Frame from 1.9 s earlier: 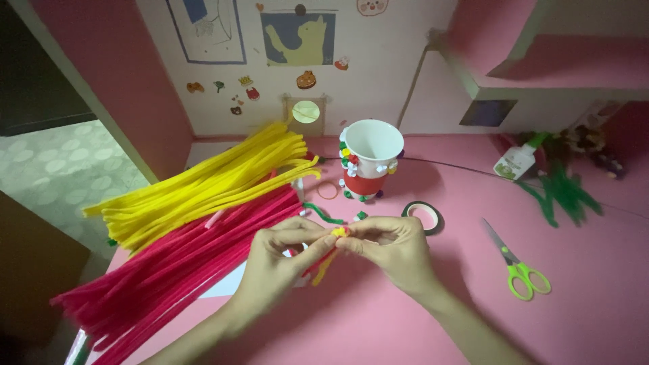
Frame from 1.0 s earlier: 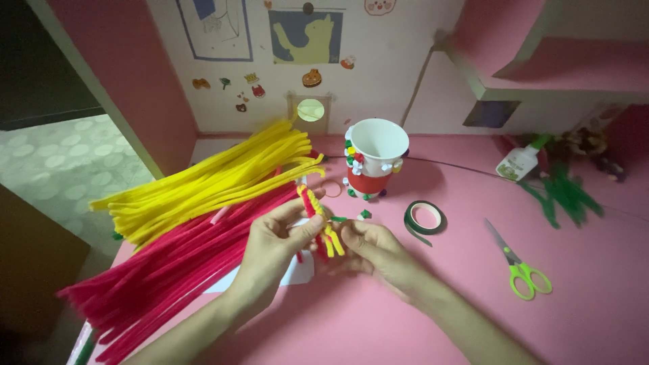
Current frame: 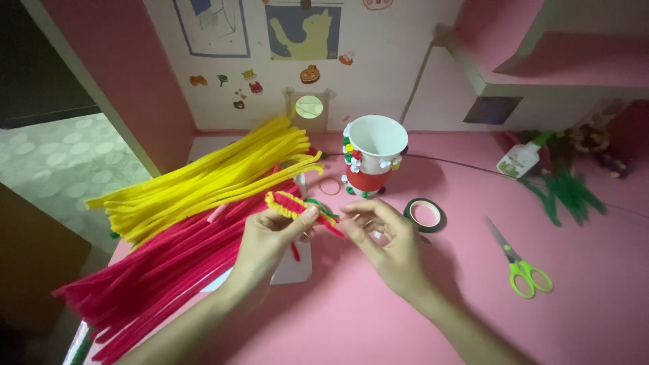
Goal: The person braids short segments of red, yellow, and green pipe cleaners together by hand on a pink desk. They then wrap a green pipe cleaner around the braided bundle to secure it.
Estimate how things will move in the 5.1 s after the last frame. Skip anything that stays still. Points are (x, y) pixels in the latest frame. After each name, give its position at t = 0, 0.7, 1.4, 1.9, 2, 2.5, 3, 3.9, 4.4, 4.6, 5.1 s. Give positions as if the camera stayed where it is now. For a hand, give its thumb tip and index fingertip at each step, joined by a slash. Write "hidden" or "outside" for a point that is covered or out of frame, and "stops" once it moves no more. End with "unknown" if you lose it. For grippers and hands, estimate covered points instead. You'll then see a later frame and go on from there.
red and yellow pipe cleaner braid: (299, 210) (318, 210) (325, 229) (327, 233) (326, 233) (305, 214) (310, 216) (314, 207) (315, 205) (319, 209) (321, 219)
left hand: (316, 210)/(313, 215) (315, 213)/(314, 197) (330, 223)/(322, 221) (332, 239)/(342, 217) (333, 241)/(338, 223) (315, 203)/(312, 195) (315, 210)/(313, 201) (272, 192)/(316, 193) (297, 197)/(312, 191) (305, 203)/(319, 197) (317, 206)/(327, 204)
right hand: (344, 222)/(342, 207) (346, 221)/(343, 213) (342, 221)/(332, 230) (339, 242)/(324, 244) (339, 242)/(327, 249) (345, 219)/(338, 215) (345, 221)/(344, 215) (355, 218)/(352, 210) (353, 216)/(358, 189) (320, 245)/(330, 199) (338, 229)/(330, 222)

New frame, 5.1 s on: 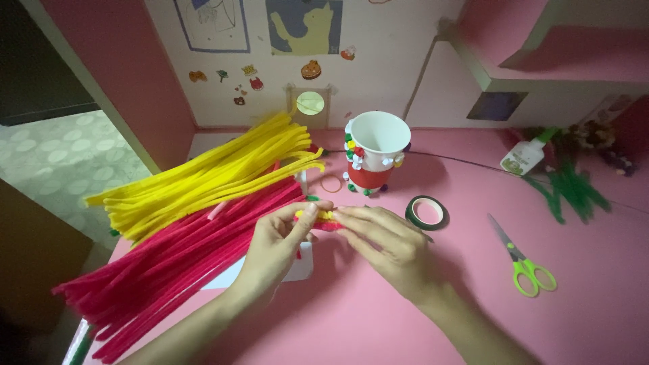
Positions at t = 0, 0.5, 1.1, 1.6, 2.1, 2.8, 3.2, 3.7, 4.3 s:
red and yellow pipe cleaner braid: (322, 218) (328, 216) (335, 213) (326, 215) (312, 227) (313, 245) (310, 245) (323, 243) (328, 241)
left hand: (318, 205)/(329, 202) (335, 241)/(339, 242) (330, 224)/(335, 218) (328, 222)/(332, 214) (326, 225)/(326, 213) (330, 250)/(336, 237) (324, 246)/(333, 251) (343, 247)/(348, 239) (338, 243)/(341, 234)
right hand: (340, 228)/(332, 221) (343, 239)/(333, 236) (358, 210)/(360, 200) (351, 218)/(348, 216) (340, 236)/(346, 239) (353, 230)/(344, 231) (341, 252)/(332, 249) (345, 227)/(346, 229) (352, 235)/(343, 242)

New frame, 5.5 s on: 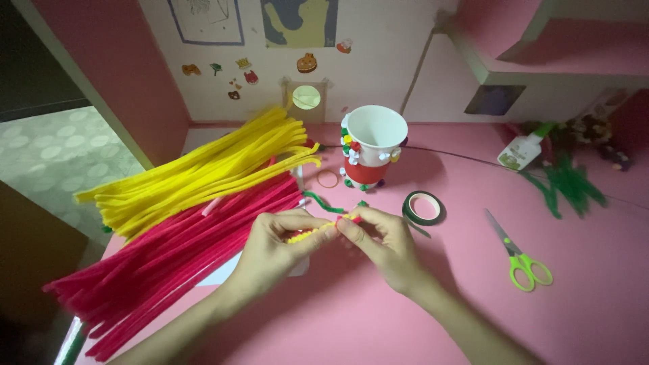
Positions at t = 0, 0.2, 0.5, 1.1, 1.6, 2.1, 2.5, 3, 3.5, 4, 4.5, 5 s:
red and yellow pipe cleaner braid: (318, 229) (317, 235) (344, 241) (328, 213) (313, 206) (315, 216) (320, 202) (306, 192) (272, 171) (291, 182) (287, 180) (285, 178)
long green pipe cleaner: (320, 202) (320, 202) (320, 202) (320, 202) (320, 202) (320, 202) (320, 202) (320, 202) (320, 202) (314, 205) (328, 215) (388, 243)
left hand: (336, 241)/(337, 232) (336, 242)/(336, 231) (329, 243)/(343, 234) (318, 208)/(330, 203) (315, 201)/(318, 208) (315, 209)/(319, 217) (330, 214)/(340, 213) (309, 199)/(318, 209) (278, 176)/(292, 182) (294, 191)/(304, 198) (289, 193)/(293, 200) (286, 189)/(291, 208)
right hand: (339, 217)/(339, 238) (339, 219)/(342, 244) (345, 232)/(358, 243) (354, 212)/(361, 233) (338, 219)/(331, 217) (325, 241)/(319, 243) (332, 226)/(327, 242) (354, 200)/(354, 198) (340, 224)/(340, 222) (335, 221)/(330, 216) (369, 229)/(369, 229) (482, 294)/(483, 286)

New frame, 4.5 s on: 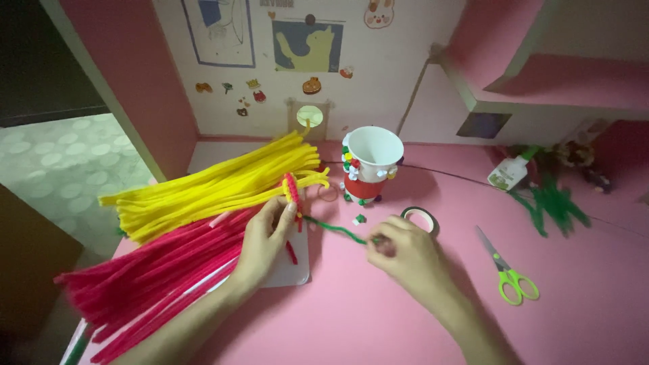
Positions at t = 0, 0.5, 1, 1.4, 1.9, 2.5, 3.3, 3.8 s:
long green pipe cleaner: (333, 228) (387, 257) (402, 261) (396, 263) (385, 230) (324, 221) (319, 215) (315, 220)
left hand: (294, 206)/(297, 213) (292, 203)/(295, 220) (291, 203)/(299, 214) (291, 202)/(301, 211) (299, 203)/(308, 208) (306, 211)/(309, 209) (311, 214)/(309, 212) (314, 215)/(319, 199)
right hand: (369, 243)/(369, 242) (475, 309)/(476, 301) (483, 313)/(476, 296) (408, 276)/(406, 272) (383, 240)/(375, 231) (323, 224)/(318, 225) (324, 220)/(315, 216) (320, 228)/(310, 219)

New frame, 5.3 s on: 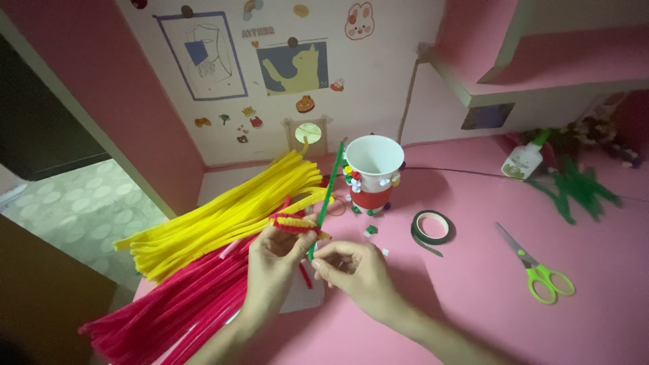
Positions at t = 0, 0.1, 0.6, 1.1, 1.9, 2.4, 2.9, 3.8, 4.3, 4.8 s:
red and yellow pipe cleaner braid: (296, 225) (294, 225) (291, 215) (302, 222) (303, 221) (304, 226) (303, 228) (298, 227) (301, 224) (312, 213)
long green pipe cleaner: (314, 240) (315, 238) (311, 236) (324, 235) (326, 233) (329, 239) (325, 239) (318, 239) (323, 244) (330, 238)
left hand: (314, 235)/(312, 221) (315, 234)/(310, 223) (310, 230)/(300, 220) (321, 241)/(319, 238) (323, 241)/(325, 236) (326, 244)/(331, 242) (323, 241)/(327, 247) (314, 236)/(323, 237) (319, 240)/(326, 231) (322, 240)/(332, 232)
right hand: (314, 265)/(313, 264) (314, 263)/(314, 264) (314, 269)/(315, 264) (335, 242)/(336, 243) (341, 231)/(340, 233) (339, 235)/(338, 236) (336, 246)/(335, 257) (320, 260)/(323, 254) (325, 246)/(320, 261) (331, 246)/(331, 254)

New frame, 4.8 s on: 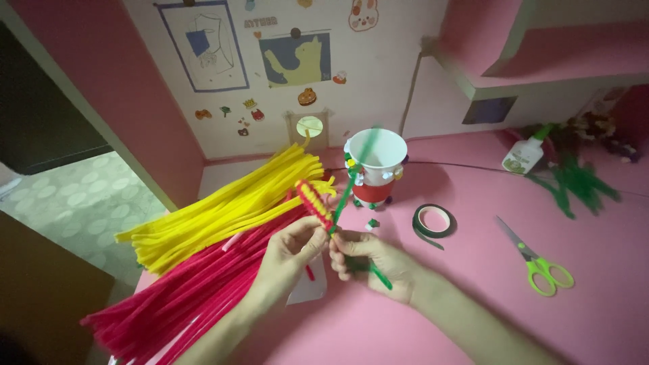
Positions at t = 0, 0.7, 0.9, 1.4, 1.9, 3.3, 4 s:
red and yellow pipe cleaner braid: (315, 206) (307, 205) (306, 201) (333, 212) (335, 207) (317, 199) (318, 199)
long green pipe cleaner: (333, 231) (325, 229) (320, 235) (332, 249) (334, 254) (324, 234) (325, 234)
left hand: (325, 233)/(335, 224) (323, 231)/(331, 246) (319, 224)/(330, 236) (332, 236)/(339, 253) (333, 236)/(336, 251) (320, 229)/(329, 231) (323, 226)/(331, 226)
right hand: (334, 239)/(334, 247) (325, 245)/(320, 256) (323, 250)/(326, 246) (354, 209)/(350, 191) (364, 216)/(341, 207) (368, 208)/(347, 213) (348, 219)/(344, 219)

